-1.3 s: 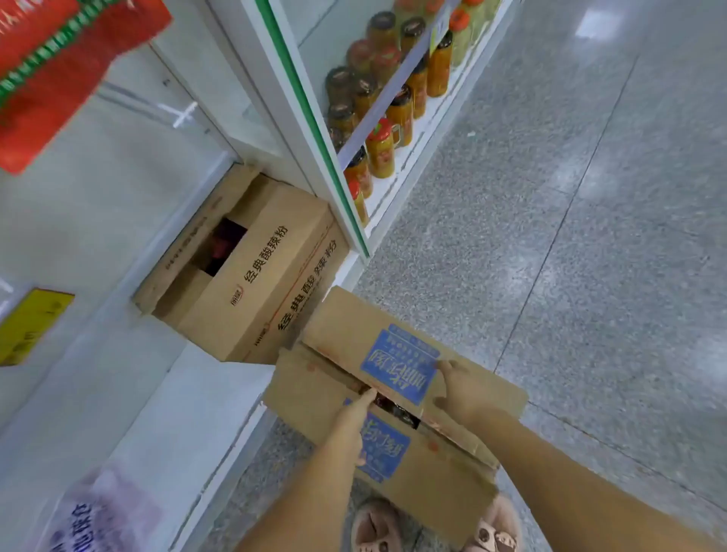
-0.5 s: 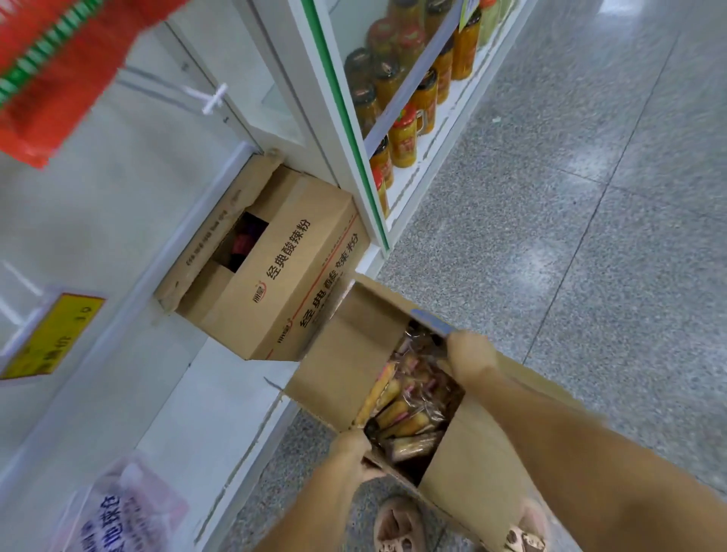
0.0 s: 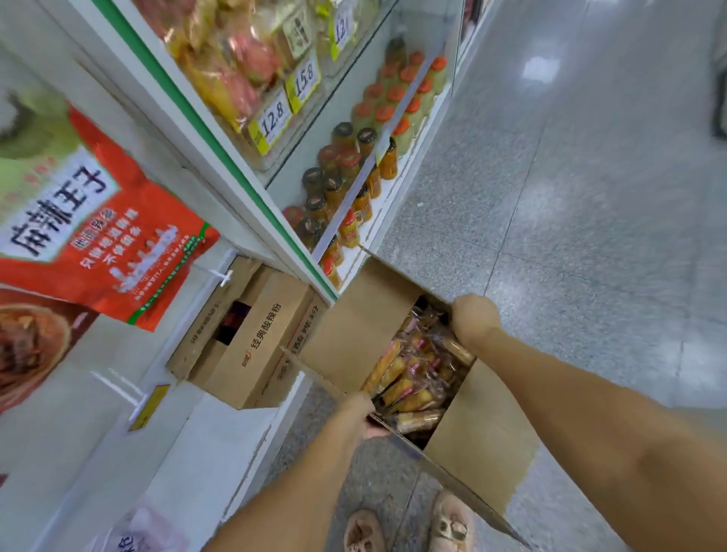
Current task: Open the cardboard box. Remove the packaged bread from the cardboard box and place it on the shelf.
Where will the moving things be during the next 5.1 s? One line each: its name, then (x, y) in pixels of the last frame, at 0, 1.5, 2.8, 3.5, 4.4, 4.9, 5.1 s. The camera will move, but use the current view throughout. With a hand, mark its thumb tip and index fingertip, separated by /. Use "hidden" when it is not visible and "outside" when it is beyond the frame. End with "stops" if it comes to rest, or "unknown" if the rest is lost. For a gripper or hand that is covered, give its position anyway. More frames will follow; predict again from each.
cardboard box with blue labels: (415, 385) (549, 39) (444, 223) (421, 229) (434, 245) (425, 241) (423, 229)
left hand: (375, 412)/(383, 405) (561, 85)/(553, 107) (484, 234)/(471, 243) (455, 231)/(453, 231) (450, 263)/(440, 258) (439, 268)/(426, 270) (423, 278)/(400, 283)
right hand: (466, 315)/(463, 317) outside (410, 178)/(408, 188) (386, 192)/(379, 204) (468, 225)/(451, 232) (468, 219)/(462, 220) (453, 190)/(442, 180)

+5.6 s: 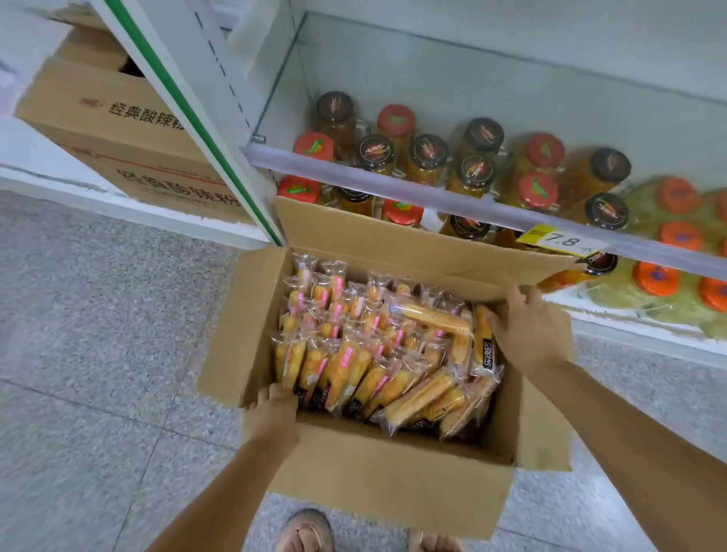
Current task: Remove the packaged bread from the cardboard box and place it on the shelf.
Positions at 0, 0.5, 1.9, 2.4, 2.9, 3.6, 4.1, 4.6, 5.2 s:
cardboard box with blue labels: (389, 364) (309, 398) hidden hidden hidden hidden hidden hidden hidden
wrapped bread stick: (429, 315) (429, 315) (394, 318) hidden hidden hidden hidden hidden hidden
left hand: (295, 430)/(292, 392) (271, 474)/(307, 457) (287, 354)/(280, 365) unknown
right hand: (489, 307)/(502, 272) (443, 319)/(431, 277) (369, 333)/(372, 298) unknown

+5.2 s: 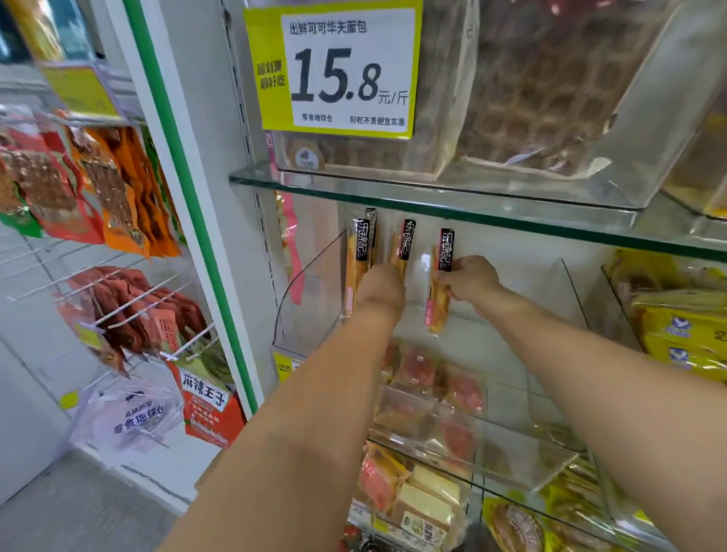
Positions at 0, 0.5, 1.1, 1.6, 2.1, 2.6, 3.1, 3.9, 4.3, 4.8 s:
wrapped bread stick: (440, 280) (421, 265) (419, 261) (418, 252) stops
left hand: (400, 282)/(389, 286) (385, 281)/(391, 284) (379, 288)/(381, 287) outside outside outside outside outside outside outside
right hand: (429, 272)/(436, 277) (411, 256)/(421, 262) (417, 256)/(428, 278) outside outside outside outside outside outside outside

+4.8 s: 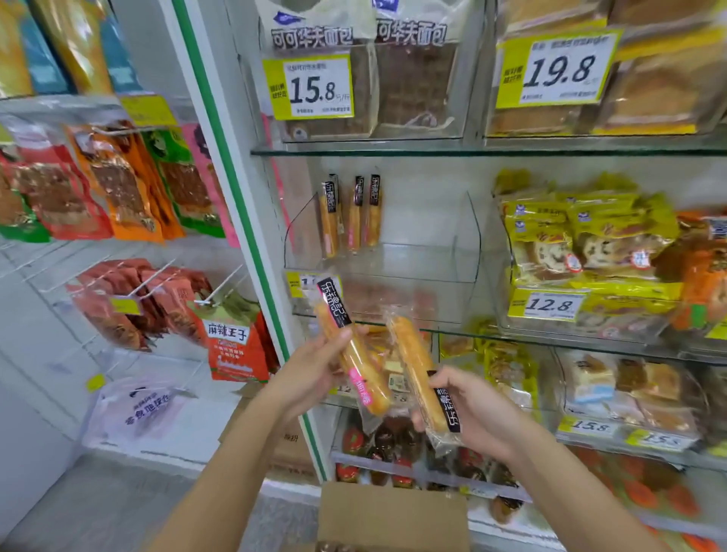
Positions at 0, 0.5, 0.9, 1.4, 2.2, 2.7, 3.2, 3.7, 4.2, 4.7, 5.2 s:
wrapped bread stick: (352, 347) (394, 270) (408, 223) (392, 213) (393, 213) (394, 213) (396, 212) stops
wrapped bread stick: (423, 376) (470, 232) (454, 211) (417, 216) (409, 216) (412, 213) (413, 212) stops
left hand: (355, 330)/(372, 334) (392, 254)/(399, 262) (409, 208)/(405, 217) (392, 207)/(385, 198) (390, 210)/(380, 213) (383, 228)/(380, 233) (380, 226)/(382, 234) (382, 290)/(374, 301) (370, 534)/(366, 548) outside outside
right hand: (418, 382)/(405, 381) (469, 253)/(478, 241) (454, 210)/(469, 188) (418, 198)/(431, 186) (412, 207)/(411, 204) (409, 210)/(414, 209) (414, 212)/(416, 212) (407, 245)/(428, 274) (436, 511)/(437, 511) outside outside

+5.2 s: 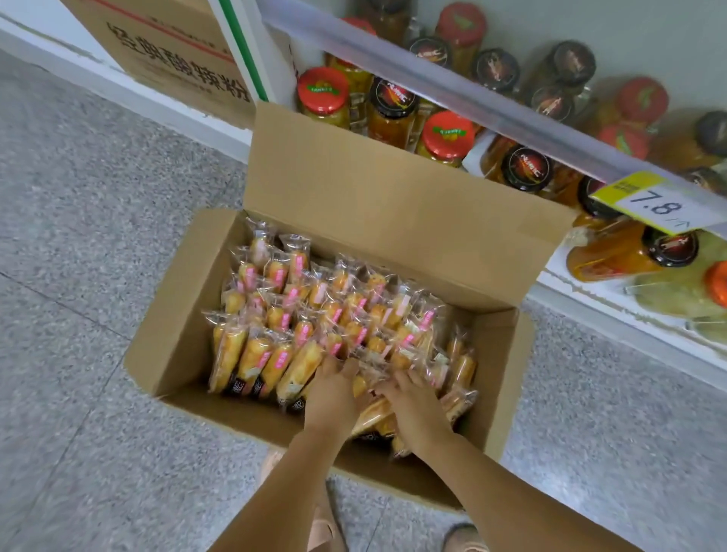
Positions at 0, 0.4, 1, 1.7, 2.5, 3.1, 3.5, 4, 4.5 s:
wrapped bread stick: (373, 414) (393, 423) hidden hidden hidden hidden hidden hidden hidden
left hand: (372, 390)/(361, 365) (355, 365)/(330, 347) unknown
right hand: (401, 409)/(374, 376) (433, 403)/(407, 372) unknown

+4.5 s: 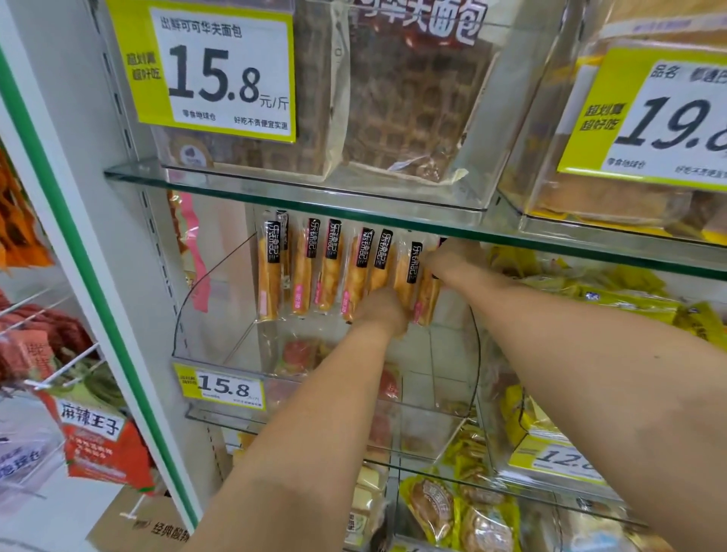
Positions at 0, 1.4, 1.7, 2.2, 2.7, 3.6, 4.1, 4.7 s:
left hand: (401, 315)/(394, 314) (381, 294)/(377, 288) (332, 474)/(315, 477) outside outside outside outside outside
right hand: (420, 248)/(434, 250) (431, 248)/(437, 284) (416, 391)/(429, 457) outside outside outside outside outside

